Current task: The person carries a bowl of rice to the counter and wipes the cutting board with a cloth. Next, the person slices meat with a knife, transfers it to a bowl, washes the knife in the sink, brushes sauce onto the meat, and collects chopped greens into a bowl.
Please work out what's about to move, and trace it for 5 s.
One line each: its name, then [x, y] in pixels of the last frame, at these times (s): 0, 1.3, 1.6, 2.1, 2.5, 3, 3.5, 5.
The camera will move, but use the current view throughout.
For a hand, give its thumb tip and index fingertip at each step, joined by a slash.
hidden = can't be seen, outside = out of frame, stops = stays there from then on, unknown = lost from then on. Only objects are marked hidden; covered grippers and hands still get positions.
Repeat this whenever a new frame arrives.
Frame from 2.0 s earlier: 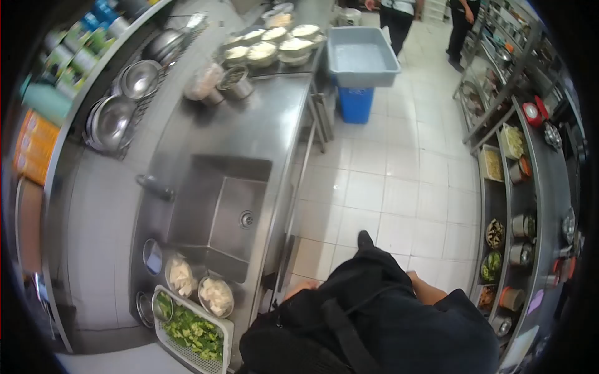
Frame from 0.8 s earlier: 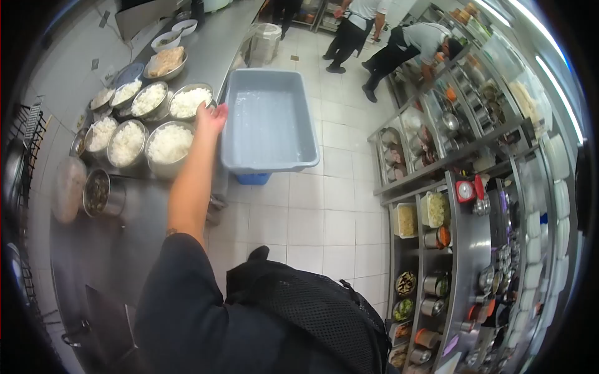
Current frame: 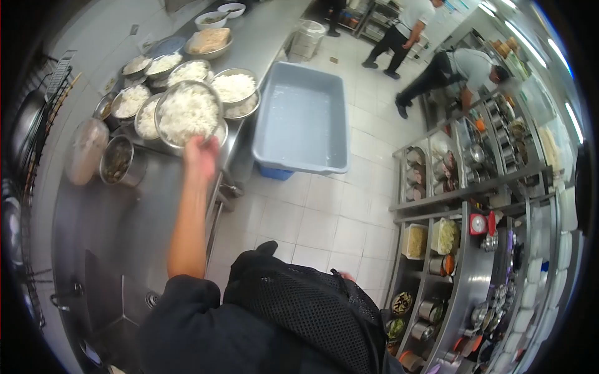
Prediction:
steel bowl of white rice: [188, 114] [249, 181] [258, 180] [306, 190] [317, 193] [456, 271] [503, 280] [501, 265]
left hand: [201, 135]/[208, 132] [216, 158]/[239, 155] [271, 140]/[291, 151] [303, 196]/[303, 219] [318, 202]/[321, 220] [436, 240]/[435, 244] [471, 222]/[471, 229] [437, 345]/[435, 352]
right hand: [336, 271]/[335, 269] [276, 203]/[277, 189] [281, 210]/[282, 196] [265, 226]/[291, 220] [281, 225]/[301, 228] [437, 296]/[441, 296] [496, 290]/[495, 295] [429, 365]/[434, 361]

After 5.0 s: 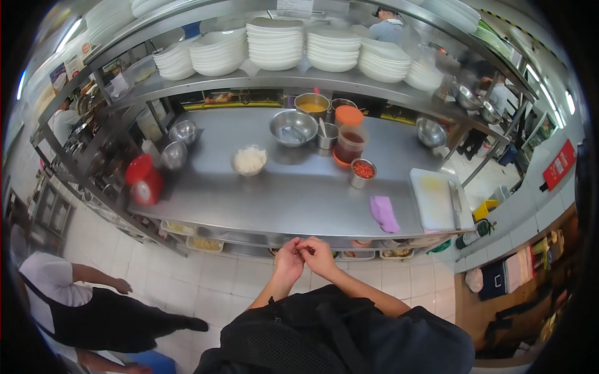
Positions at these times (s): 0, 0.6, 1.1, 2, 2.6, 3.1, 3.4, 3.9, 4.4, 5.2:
purple cloth: [384, 213] [384, 213] [384, 213] [384, 213] [384, 213] [384, 213] [386, 206] [378, 204] [267, 210] [208, 175]
left hand: [292, 238]/[299, 236] [378, 235]/[394, 236] [440, 185]/[453, 195] [482, 184]/[479, 197] [464, 183]/[465, 191] [397, 192]/[389, 191] [403, 214]/[390, 201] [328, 283]/[323, 282] [262, 242]/[254, 237] [176, 151]/[170, 144]
right hand: [301, 249]/[298, 246] [395, 241]/[394, 239] [508, 212]/[507, 210] [493, 203]/[493, 200] [480, 208]/[478, 209] [477, 210]/[479, 212] [468, 191]/[466, 186] [375, 216]/[374, 202] [269, 224]/[264, 208] [203, 185]/[205, 172]

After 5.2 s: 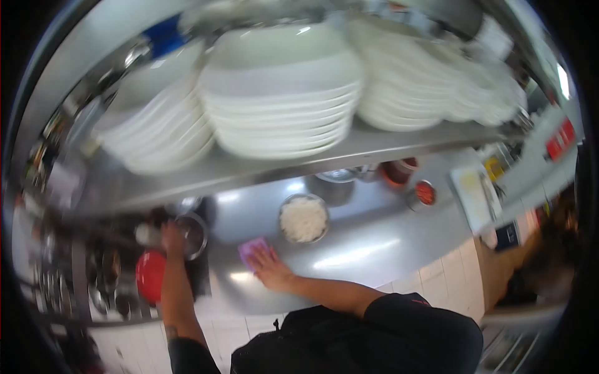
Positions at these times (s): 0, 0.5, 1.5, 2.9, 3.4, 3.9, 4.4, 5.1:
steel bowl of white rice: [303, 219] [303, 219] [309, 221] [444, 201] [449, 195] [453, 188] stops
purple cloth: [255, 253] [259, 255] [280, 267] stops
empty steel mixing bowl: [188, 236] [184, 233] [389, 281] [473, 269] [435, 315] [418, 350] [437, 258] [436, 248]
left hand: [187, 227]/[173, 219] [167, 225]/[166, 218] [330, 247]/[327, 252] [448, 216]/[446, 213] [417, 315]/[412, 314] [408, 358]/[406, 357] [437, 272]/[433, 269] [446, 271]/[446, 271]
right hand: [257, 271]/[250, 253] [263, 274]/[256, 256] [404, 296]/[404, 285] [479, 277]/[481, 271] [443, 306]/[441, 300] [431, 326]/[428, 326] [444, 236]/[445, 233] [445, 229]/[445, 223]

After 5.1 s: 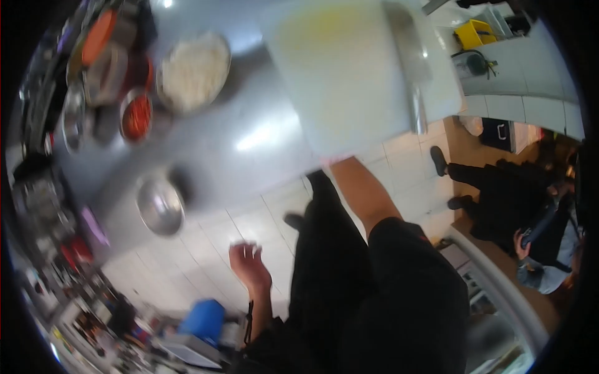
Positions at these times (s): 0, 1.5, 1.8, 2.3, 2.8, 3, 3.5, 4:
small steel bowl for chopped meat: hidden [303, 191] [301, 193] [302, 189] [298, 200] [290, 199] [286, 227] [275, 246]
left hand: [235, 245]/[239, 243] [275, 218]/[269, 207] [274, 218]/[265, 207] [274, 214]/[260, 202] [276, 221]/[265, 206] [272, 221]/[261, 208] [266, 264]/[255, 251] [255, 306]/[242, 290]
right hand: [318, 120]/[319, 108] [298, 125]/[301, 115] [295, 121]/[298, 111] [284, 162]/[284, 151] [297, 129]/[298, 120] [298, 128]/[300, 118] [275, 251]/[271, 249] [260, 305]/[246, 301]

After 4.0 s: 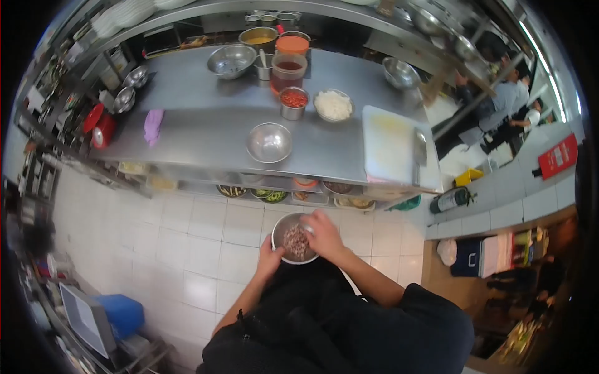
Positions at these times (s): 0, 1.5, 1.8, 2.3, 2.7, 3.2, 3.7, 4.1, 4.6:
empty steel mixing bowl: [270, 143] [159, 198] [97, 274] [101, 225] [100, 189] [97, 175] [108, 177] [109, 175] [104, 171]
small steel bowl for chopped meat: [297, 238] [363, 88] stops
left hand: [284, 248]/[281, 232] [171, 216]/[170, 216] [111, 271]/[115, 269] [110, 236]/[111, 235] [106, 201]/[108, 200] [101, 187]/[103, 185] [110, 189]/[112, 187] [111, 187]/[113, 185] [106, 185]/[106, 182]
right hand: [309, 229]/[305, 218] [229, 139]/[225, 133] [158, 207]/[142, 189] [134, 117]/[142, 103] [145, 126]/[146, 115] outside outside outside [128, 49]/[127, 36]

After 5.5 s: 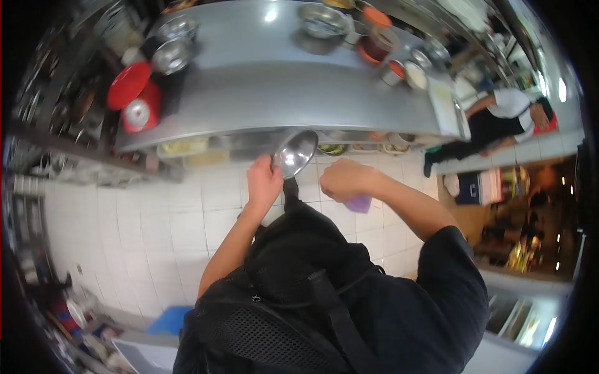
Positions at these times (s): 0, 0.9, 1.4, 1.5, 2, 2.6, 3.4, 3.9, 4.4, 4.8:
steel bowl of white rice: [416, 76] [416, 76] [416, 76] [416, 76] [415, 76] [411, 60] stops
purple cloth: [358, 201] [380, 273] [407, 112] [387, 102] [377, 98] [370, 105] [364, 107] [401, 98] stops
empty steel mixing bowl: [295, 154] [404, 118] [433, 102] stops
left hand: [277, 167]/[273, 168] [410, 117]/[407, 118] [394, 106]/[389, 103] [383, 104]/[379, 97] [397, 111]/[394, 94] [389, 106]/[381, 91] [386, 110]/[376, 92] [417, 111]/[413, 97] [442, 142]/[440, 144] [438, 136]/[433, 134]
right hand: [339, 188]/[334, 185] [383, 265]/[381, 266] [416, 123]/[420, 113] [408, 115]/[410, 105] [420, 81]/[416, 77] [412, 68]/[408, 68] [399, 105]/[398, 102] [428, 135]/[425, 138] [429, 173]/[428, 173] [444, 139]/[441, 140]

